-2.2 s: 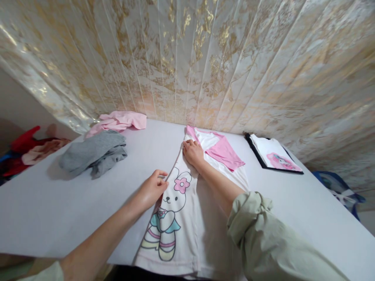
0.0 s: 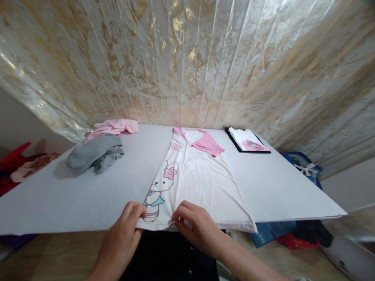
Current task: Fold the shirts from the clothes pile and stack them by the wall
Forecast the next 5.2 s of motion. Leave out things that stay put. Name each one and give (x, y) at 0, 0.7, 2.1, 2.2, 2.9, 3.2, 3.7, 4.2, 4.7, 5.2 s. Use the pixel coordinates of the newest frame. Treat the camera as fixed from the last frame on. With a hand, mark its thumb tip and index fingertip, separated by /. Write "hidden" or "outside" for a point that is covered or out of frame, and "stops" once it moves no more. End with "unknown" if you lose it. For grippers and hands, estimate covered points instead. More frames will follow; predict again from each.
white and pink cartoon-print shirt: (195, 178) (193, 178) (195, 179) (196, 177) (201, 169) (200, 165) (189, 164) (186, 165) (185, 169) (186, 172)
left hand: (135, 224)/(146, 217) (146, 198)/(150, 195) (184, 154)/(185, 150) (188, 150)/(189, 148) (220, 147)/(222, 147) (214, 140)/(216, 140) (196, 138)/(196, 138) (192, 141)/(193, 140) (189, 142)/(191, 141) (190, 163)/(187, 165)
right hand: (178, 221)/(171, 224) (186, 228)/(180, 223) (233, 170)/(232, 170) (235, 173)/(235, 173) (233, 175)/(232, 173) (230, 181)/(230, 183) (200, 188)/(193, 175) (193, 200)/(187, 186) (197, 215)/(189, 200) (191, 211)/(184, 206)

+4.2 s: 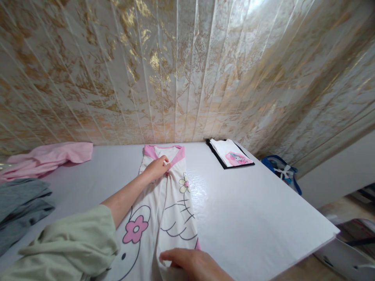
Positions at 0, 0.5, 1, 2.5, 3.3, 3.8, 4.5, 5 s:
white and pink cartoon-print shirt: (159, 211) (157, 220) (156, 233) (154, 238) (155, 245) (157, 233) (156, 236) (155, 243)
left hand: (168, 166)/(169, 164) (164, 169)/(167, 167) (165, 205)/(160, 210) (167, 247)/(172, 232) (156, 219)/(154, 221) (159, 205)/(157, 213) (151, 238)/(157, 216) outside
right hand: outside/(158, 260) outside outside outside (184, 262)/(174, 254) (160, 242)/(162, 214) (160, 267)/(160, 230) outside

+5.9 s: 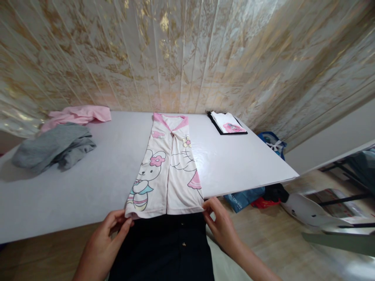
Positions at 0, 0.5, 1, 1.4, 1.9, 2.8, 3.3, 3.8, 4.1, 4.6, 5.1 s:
white and pink cartoon-print shirt: (168, 162) (172, 163) (173, 165) (172, 155) (170, 146) (169, 133) stops
left hand: (133, 218)/(129, 213) (138, 236)/(135, 237) (164, 137)/(163, 132) (165, 124)/(162, 120) (162, 117)/(160, 112) (174, 156)/(176, 156) (172, 153)/(172, 156) (174, 143)/(173, 147) (174, 147)/(173, 150) (175, 144)/(174, 146) (177, 151)/(177, 152)
right hand: (206, 212)/(203, 213) (211, 215)/(216, 218) (177, 137)/(179, 131) (173, 124)/(175, 119) (174, 117)/(175, 113) (186, 138)/(181, 138) (192, 143)/(185, 144) (187, 151)/(181, 146) (199, 150)/(193, 148) (193, 151)/(188, 151) (199, 153)/(195, 153)

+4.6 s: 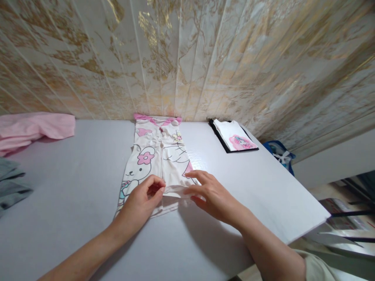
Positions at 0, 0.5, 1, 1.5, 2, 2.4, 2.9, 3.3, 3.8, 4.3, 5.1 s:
left hand: (166, 188)/(164, 189) (169, 198)/(169, 198) (170, 205)/(175, 201) (170, 200)/(173, 204) (172, 205)/(177, 202) (175, 207)/(176, 208) (174, 204)/(184, 197) (180, 201)/(185, 201) (195, 200)/(195, 201) (195, 204)/(196, 202) (199, 206)/(199, 206)
right hand: (195, 196)/(187, 196) (202, 193)/(198, 195) (205, 198)/(202, 199) (198, 203)/(194, 197) (198, 201)/(195, 199) (198, 198)/(194, 199) (198, 197)/(197, 199) (197, 181)/(191, 180) (184, 144)/(182, 142) (178, 138)/(177, 138) (168, 146)/(168, 137)

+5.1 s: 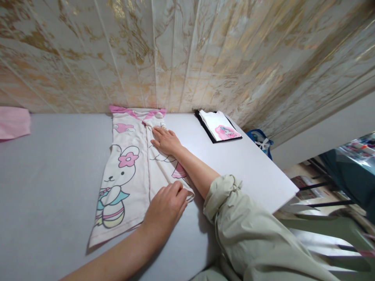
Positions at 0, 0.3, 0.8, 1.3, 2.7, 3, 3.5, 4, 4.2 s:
left hand: (186, 198)/(186, 198) (186, 194)/(187, 197) (190, 199)/(190, 202) (180, 199)/(182, 199) (142, 218)/(143, 219) (144, 217)/(150, 214) (147, 215)/(149, 218) (141, 222)/(140, 224) (141, 218)/(142, 222)
right hand: (152, 141)/(150, 130) (152, 140)/(150, 130) (152, 141)/(150, 131) (152, 141)/(150, 131) (158, 203)/(150, 208) (158, 204)/(153, 206) (160, 209)/(155, 210) (160, 216)/(155, 219) (155, 219)/(155, 216)

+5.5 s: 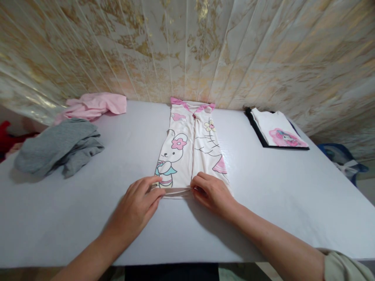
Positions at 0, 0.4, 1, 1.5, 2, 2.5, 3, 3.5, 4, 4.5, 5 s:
white and pink cartoon-print shirt: (193, 145) (192, 146) (190, 146) (191, 148) (191, 147) (191, 147) (192, 147) (193, 147) (192, 150) (190, 154) (191, 155)
left hand: (155, 195)/(163, 195) (153, 194)/(157, 192) (152, 199)/(157, 199) (148, 198)/(149, 193) (147, 195)/(149, 196) (150, 198)/(152, 192) (181, 200)/(185, 198) (188, 192)/(188, 197) (189, 200)/(192, 202) (184, 206)/(190, 207) (185, 207)/(190, 208)
right hand: (196, 190)/(194, 192) (193, 189)/(189, 186) (159, 161)/(160, 144) (160, 160)/(161, 144) (160, 160)/(161, 144) (161, 158)/(160, 143) (196, 196)/(196, 192) (200, 197)/(197, 196) (205, 176)/(201, 179) (191, 136)/(193, 138) (195, 132)/(195, 133)

